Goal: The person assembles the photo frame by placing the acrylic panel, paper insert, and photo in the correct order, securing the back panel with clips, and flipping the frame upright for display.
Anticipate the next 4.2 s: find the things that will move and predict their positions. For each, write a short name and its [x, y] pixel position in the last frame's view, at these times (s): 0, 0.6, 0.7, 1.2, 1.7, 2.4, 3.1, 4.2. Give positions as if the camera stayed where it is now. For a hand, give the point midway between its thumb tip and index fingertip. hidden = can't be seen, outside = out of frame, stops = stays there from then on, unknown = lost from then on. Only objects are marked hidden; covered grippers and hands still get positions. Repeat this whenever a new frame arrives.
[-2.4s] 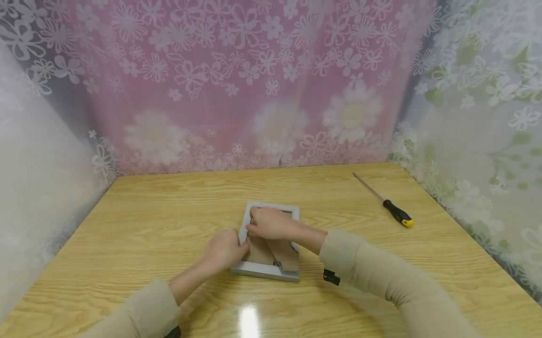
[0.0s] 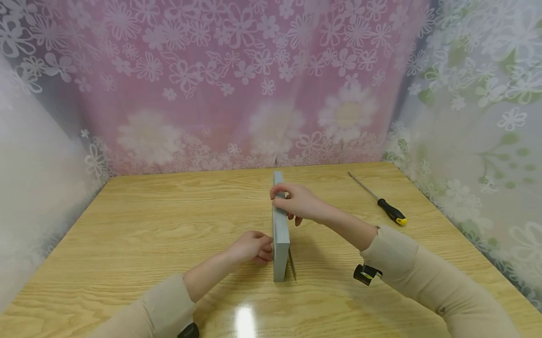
gray photo frame: [280, 227] [277, 223] [277, 222] [280, 221] [277, 220] [270, 218] [269, 220] [266, 223]
left hand: [277, 239] [270, 231] [270, 231] [267, 229] [258, 223] [252, 219] [253, 223] [250, 227]
right hand: [278, 200] [290, 196] [292, 194] [308, 191] [306, 201] [297, 210] [295, 215] [293, 218]

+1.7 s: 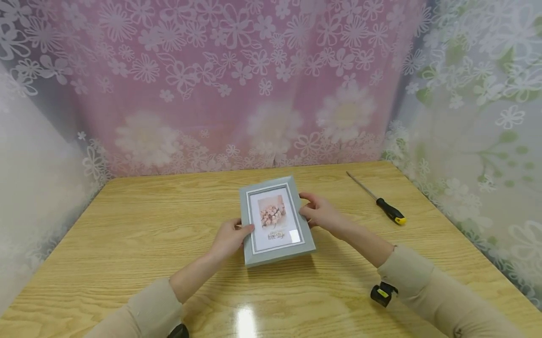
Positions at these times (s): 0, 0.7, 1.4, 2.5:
gray photo frame: [275, 221] [268, 219] [267, 221] [264, 224]
right hand: [304, 202] [296, 210] [294, 215] [292, 219]

